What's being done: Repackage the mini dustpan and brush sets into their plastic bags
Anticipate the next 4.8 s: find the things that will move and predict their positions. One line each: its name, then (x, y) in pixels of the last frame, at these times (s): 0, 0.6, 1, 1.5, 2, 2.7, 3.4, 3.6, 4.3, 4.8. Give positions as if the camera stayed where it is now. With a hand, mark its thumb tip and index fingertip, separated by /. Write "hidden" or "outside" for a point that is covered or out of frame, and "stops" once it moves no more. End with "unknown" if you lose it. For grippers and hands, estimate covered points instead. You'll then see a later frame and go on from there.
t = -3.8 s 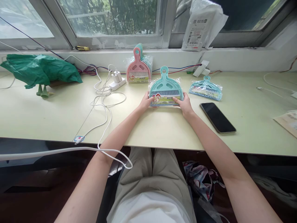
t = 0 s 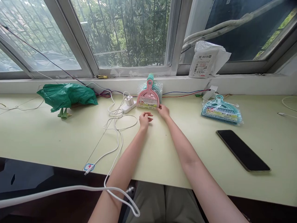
pink mini dustpan: (148, 98) (156, 110) (165, 120) (158, 110) (163, 113) (169, 114) (177, 124) (176, 123) (175, 126) (179, 123)
pink mini brush with white bristles: (148, 98) (156, 111) (165, 120) (158, 110) (163, 113) (168, 115) (176, 123) (175, 123) (175, 126) (178, 123)
colorful paper label card: (148, 105) (156, 118) (167, 128) (163, 112) (169, 117) (179, 130) (186, 125) (185, 125) (184, 126) (187, 125)
clear plastic bag: (149, 96) (156, 108) (166, 118) (159, 111) (164, 114) (165, 113) (167, 121) (165, 121) (154, 125) (122, 110)
left hand: (147, 115)/(150, 113) (147, 109)/(145, 110) (158, 118)/(160, 117) (151, 114)/(152, 112) (156, 115)/(158, 113) (160, 120)/(162, 114) (161, 120)/(162, 124) (158, 117)/(159, 120) (154, 114)/(153, 117) (121, 112)/(111, 106)
right hand: (157, 108)/(157, 106) (167, 120)/(165, 119) (181, 124)/(177, 116) (168, 128)/(165, 127) (177, 121)/(173, 123) (178, 119)/(180, 117) (186, 115)/(187, 117) (185, 115)/(187, 116) (183, 116)/(184, 115) (189, 116)/(190, 116)

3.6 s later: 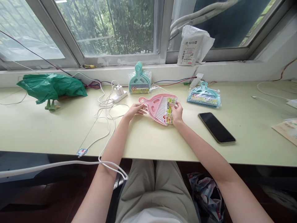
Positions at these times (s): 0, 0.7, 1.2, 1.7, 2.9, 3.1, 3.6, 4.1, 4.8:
pink mini dustpan: (160, 108) (160, 111) (164, 108) (165, 106) (161, 115) (161, 115) (162, 117) (162, 119) (162, 114)
pink mini brush with white bristles: (160, 108) (160, 111) (163, 108) (164, 106) (160, 114) (160, 115) (161, 118) (162, 118) (162, 115)
colorful paper label card: (169, 110) (168, 111) (171, 111) (172, 111) (194, 104) (190, 107) stops
clear plastic bag: (150, 107) (141, 111) (109, 99) (120, 111) stops
left hand: (145, 104)/(147, 108) (142, 102)/(142, 105) (110, 102)/(98, 96) (157, 106)/(157, 106) (154, 108)/(155, 109) (153, 107)/(155, 108) (156, 108)/(158, 111) (157, 108)/(158, 112) (156, 106)/(159, 106)
right hand: (170, 102)/(173, 103) (168, 102)/(170, 102) (174, 103)/(175, 103) (176, 105)/(176, 104) (212, 100)/(209, 96) unknown

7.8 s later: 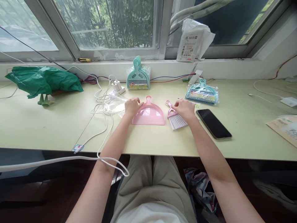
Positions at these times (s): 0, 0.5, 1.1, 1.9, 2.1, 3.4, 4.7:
pink mini dustpan: (148, 113) (151, 110) (163, 113) (171, 114) (171, 113) (172, 113) (167, 111)
pink mini brush with white bristles: (175, 116) (177, 116) (165, 116) (171, 116) (171, 115) (171, 114) (165, 113)
left hand: (143, 103)/(140, 105) (142, 103)/(140, 107) (158, 111)/(152, 114) (155, 111)/(158, 111) (154, 111)/(158, 111) (155, 112)/(157, 113) (158, 103)/(160, 96)
right hand: (171, 105)/(175, 108) (174, 111)/(177, 110) (163, 110)/(165, 109) (163, 112)/(164, 111) (163, 111)/(164, 111) (164, 112)/(164, 111) (163, 105)/(166, 105)

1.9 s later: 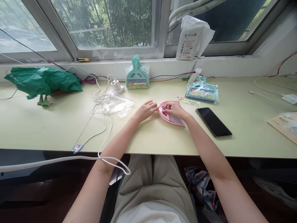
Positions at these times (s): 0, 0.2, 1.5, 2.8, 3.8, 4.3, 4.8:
pink mini dustpan: (171, 113) (171, 112) (171, 112) (166, 111) (160, 105) (156, 102) (153, 101)
pink mini brush with white bristles: (170, 115) (170, 114) (171, 113) (165, 112) (159, 106) (155, 104) (152, 102)
colorful paper label card: (188, 102) (188, 102) (188, 102) (188, 102) (188, 102) (182, 102) (176, 103)
left hand: (154, 111)/(157, 110) (153, 110)/(157, 110) (154, 112)/(157, 112) (158, 102)/(159, 95) (154, 103)/(157, 98) (150, 103)/(152, 97) (148, 101)/(150, 96)
right hand: (163, 111)/(163, 110) (162, 111)/(163, 110) (163, 111)/(163, 110) (162, 104)/(165, 104) (176, 104)/(179, 100) unknown

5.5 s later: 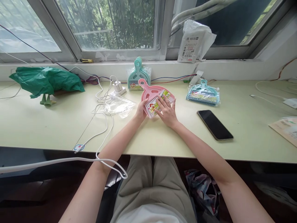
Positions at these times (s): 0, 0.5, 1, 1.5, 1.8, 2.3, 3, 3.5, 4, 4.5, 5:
left hand: (151, 99)/(152, 94) (153, 106)/(152, 93) stops
right hand: (156, 109)/(156, 98) (155, 108)/(157, 98) (164, 102)/(163, 101) (163, 104)/(164, 103) (163, 104)/(164, 103) (164, 104)/(165, 102) (163, 104)/(164, 102) (169, 99)/(166, 102) (169, 100)/(167, 102) (166, 102)/(165, 102) (165, 103)/(165, 102)

